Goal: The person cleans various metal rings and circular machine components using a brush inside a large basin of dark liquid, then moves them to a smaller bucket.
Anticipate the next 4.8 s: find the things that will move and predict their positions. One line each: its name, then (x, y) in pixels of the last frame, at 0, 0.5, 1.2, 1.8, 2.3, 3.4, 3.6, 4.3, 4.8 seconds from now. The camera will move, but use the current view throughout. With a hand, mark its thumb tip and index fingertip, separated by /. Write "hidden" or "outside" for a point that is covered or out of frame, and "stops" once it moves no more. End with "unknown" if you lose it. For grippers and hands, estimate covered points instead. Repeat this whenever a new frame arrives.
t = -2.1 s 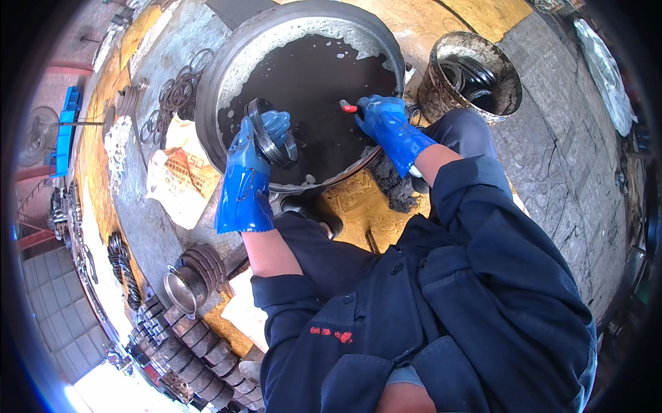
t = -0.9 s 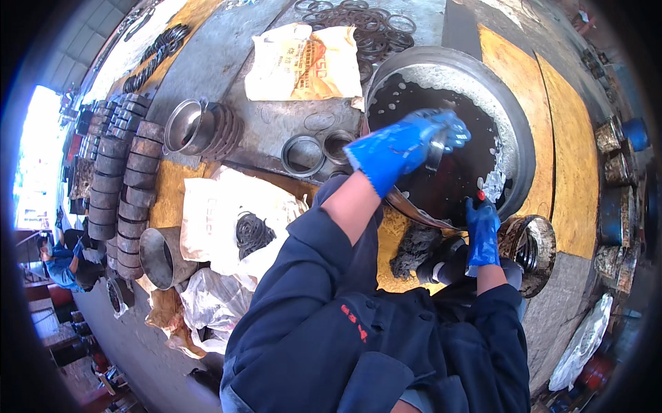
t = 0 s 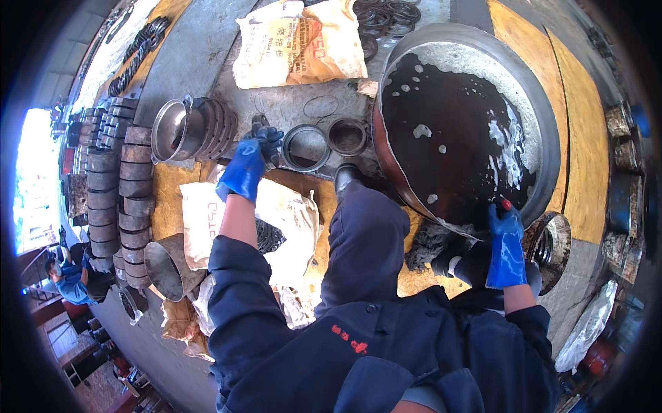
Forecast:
stack of dark metal rings: (265, 140) (283, 146) (291, 150) (298, 150) (297, 151) hidden hidden hidden (305, 147)
red-handled brush: (506, 204) (505, 206) (506, 209) (507, 209) (507, 207) hidden hidden (449, 195) (462, 205)
bunch of greasy metal rings: hidden hidden hidden hidden hidden hidden hidden (532, 231) (547, 243)
left hand: (267, 127)/(273, 130) (297, 157)/(295, 154) (320, 159)/(312, 155) (321, 165)/(318, 161) (323, 166)/(319, 161) (448, 173)/(444, 166) (437, 180)/(432, 171) (431, 195)/(429, 184) (436, 193)/(434, 183)
right hand: (492, 205)/(499, 201) (494, 210)/(496, 206) (495, 212)/(496, 206) (496, 213)/(497, 206) (496, 210)/(498, 205) (484, 207)/(488, 198) (546, 219)/(544, 211) (528, 244)/(536, 239) (549, 251)/(549, 248)

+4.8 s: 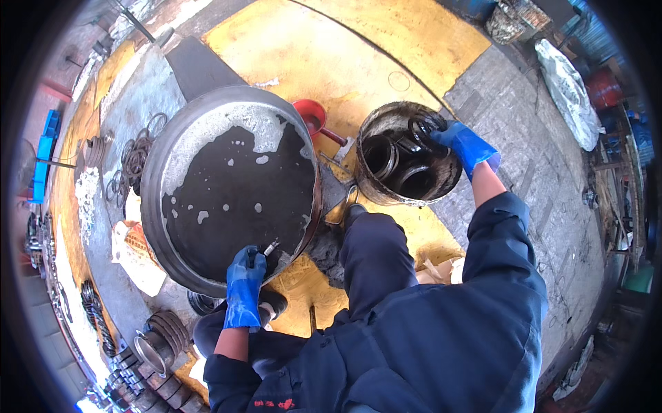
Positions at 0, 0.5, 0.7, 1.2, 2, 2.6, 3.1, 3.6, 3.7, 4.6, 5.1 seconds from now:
red-handled brush: (268, 251) hidden hidden hidden hidden (238, 279) stops
bunch of greasy metal rings: (428, 132) (370, 103) (274, 155) (242, 189) (241, 199) (275, 153) (264, 132) (212, 213) (208, 219) (233, 203) (242, 189)
left hand: (262, 254)/(258, 247) (243, 222)/(249, 218) (233, 215)/(248, 211) (206, 205)/(216, 195) (201, 211)/(206, 203) (192, 225)/(193, 218) (193, 218)/(194, 215) (181, 230)/(181, 219) (186, 227)/(186, 213) (212, 224)/(221, 214) (217, 215)/(222, 207)
right hand: (436, 136)/(438, 129) (365, 84)/(368, 83) (264, 126)/(268, 132) (246, 163)/(249, 172) (256, 180)/(263, 176) (283, 146)/(287, 146) (282, 132)/(284, 132) (234, 193)/(228, 194) (232, 194)/(225, 198) (236, 156)/(235, 171) (255, 149)/(253, 154)

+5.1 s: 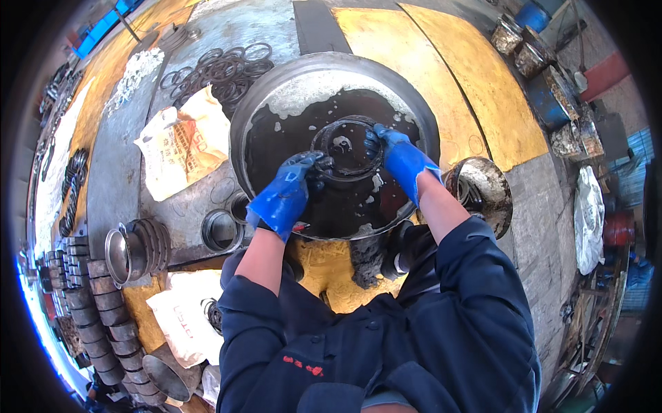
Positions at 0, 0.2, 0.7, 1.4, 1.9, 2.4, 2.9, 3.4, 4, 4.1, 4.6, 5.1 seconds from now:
bunch of greasy metal rings: hidden hidden hidden (458, 222) (476, 221) (514, 163) (379, 142) (342, 156) (346, 143) (333, 145) (299, 135) hidden
thin black seal rings: hidden hidden (324, 179) (318, 172) (315, 167) (327, 157) (328, 155) (299, 157) (268, 149) (263, 151) (276, 152) (313, 167)
left hand: (314, 157)/(322, 153) (308, 154)/(318, 151) (314, 179)/(317, 178) (312, 173)/(314, 174) (303, 166)/(306, 165) (315, 155)/(322, 151) (312, 137)/(330, 142) (302, 148)/(306, 143) (261, 145)/(265, 143) (265, 146)/(270, 144) (278, 150)/(284, 149) (315, 168)/(317, 167)
right hand: (375, 126)/(370, 128) (372, 136)/(364, 134) (397, 117)/(400, 115) (464, 214)/(466, 215) (493, 216)/(493, 214) (522, 162)/(525, 159) (405, 138)/(399, 135) (360, 153)/(361, 154) (355, 138)/(358, 137) (345, 135)/(349, 134) (320, 115)/(321, 112) (475, 166)/(477, 165)

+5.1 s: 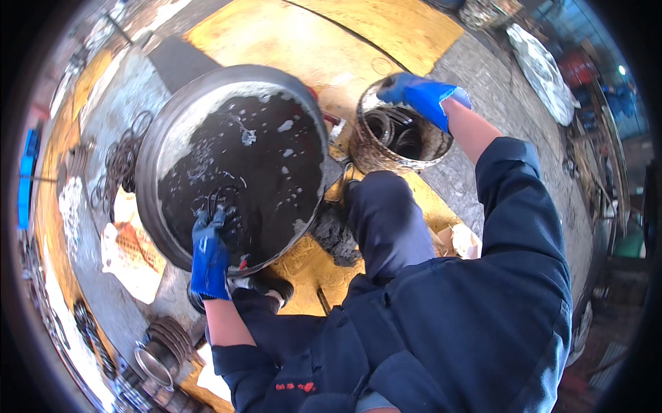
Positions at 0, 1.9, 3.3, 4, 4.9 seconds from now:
bunch of wide dark metal rings: hidden hidden (392, 130) (404, 137) (254, 161)
thin black seal rings: (219, 209) (218, 225) (231, 206) (218, 211) (204, 210)
left hand: (220, 209)/(223, 205) (221, 213)/(223, 208) (221, 215)/(223, 209) (209, 221)/(211, 215) (205, 206)/(208, 198)
right hand: (378, 96)/(382, 92) (263, 146)/(254, 141) (418, 142)/(409, 132) (430, 137)/(426, 135) (265, 152)/(261, 146)

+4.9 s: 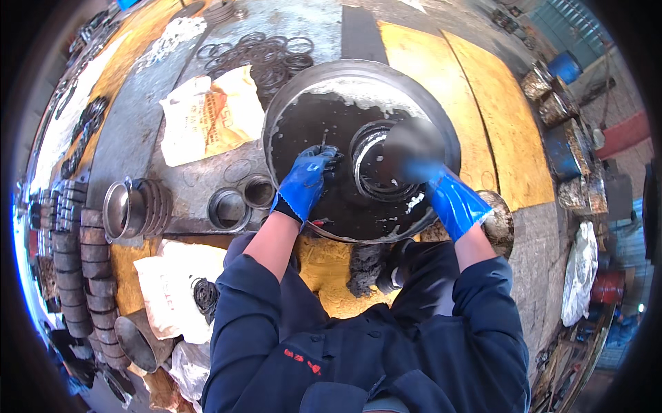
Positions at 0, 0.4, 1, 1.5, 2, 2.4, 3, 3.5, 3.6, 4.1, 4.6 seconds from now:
bunch of wide dark metal rings: (386, 162) (360, 176) (361, 175) (365, 169) (342, 179) (347, 183) (350, 172) (403, 170) (401, 167) (393, 154) (397, 157)
left hand: (332, 154)/(337, 151) (324, 165)/(333, 153) (325, 161)/(331, 161) (341, 168)/(340, 170) (325, 180)/(325, 176) (331, 177)/(337, 169) (332, 164)/(338, 157) (311, 142)/(315, 133) (314, 148)/(318, 139) (324, 158)/(331, 151) (326, 180)/(338, 170)
right hand: (405, 166)/(401, 158) (378, 177)/(373, 172) (384, 170)/(380, 169) (392, 170)/(387, 168) (362, 175)/(352, 172) (374, 157)/(357, 164) (388, 151)/(380, 152) (406, 150)/(406, 153) (405, 151)/(407, 154) (395, 151)/(403, 154) (415, 146)/(410, 148)

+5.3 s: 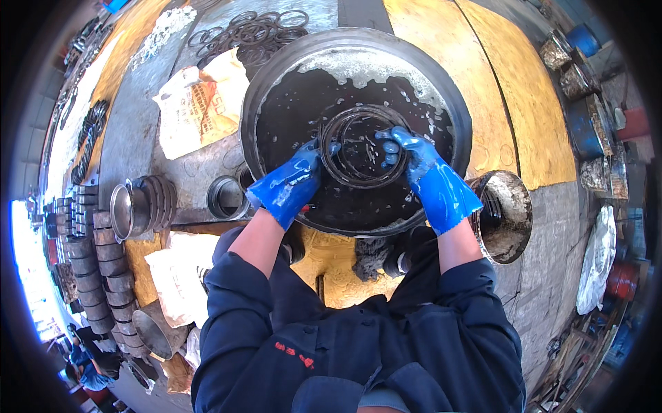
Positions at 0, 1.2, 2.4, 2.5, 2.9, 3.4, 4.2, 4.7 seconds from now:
bunch of wide dark metal rings: (363, 147) (354, 149) (347, 151) (343, 150) (353, 146) (364, 145) (278, 131) (274, 135)
left hand: (331, 152)/(339, 140) (329, 155)/(335, 152) (322, 150)/(324, 150) (316, 147)/(321, 150) (319, 142)/(323, 143) (332, 144)/(333, 142) (278, 106)/(287, 101) (267, 110)/(281, 102)
right hand: (395, 131)/(379, 134) (380, 140)/(394, 128) (437, 126)/(439, 126) (439, 130)/(444, 130) (405, 118)/(387, 123) (404, 114)/(385, 118) (416, 140)/(423, 128) (357, 181)/(366, 165)

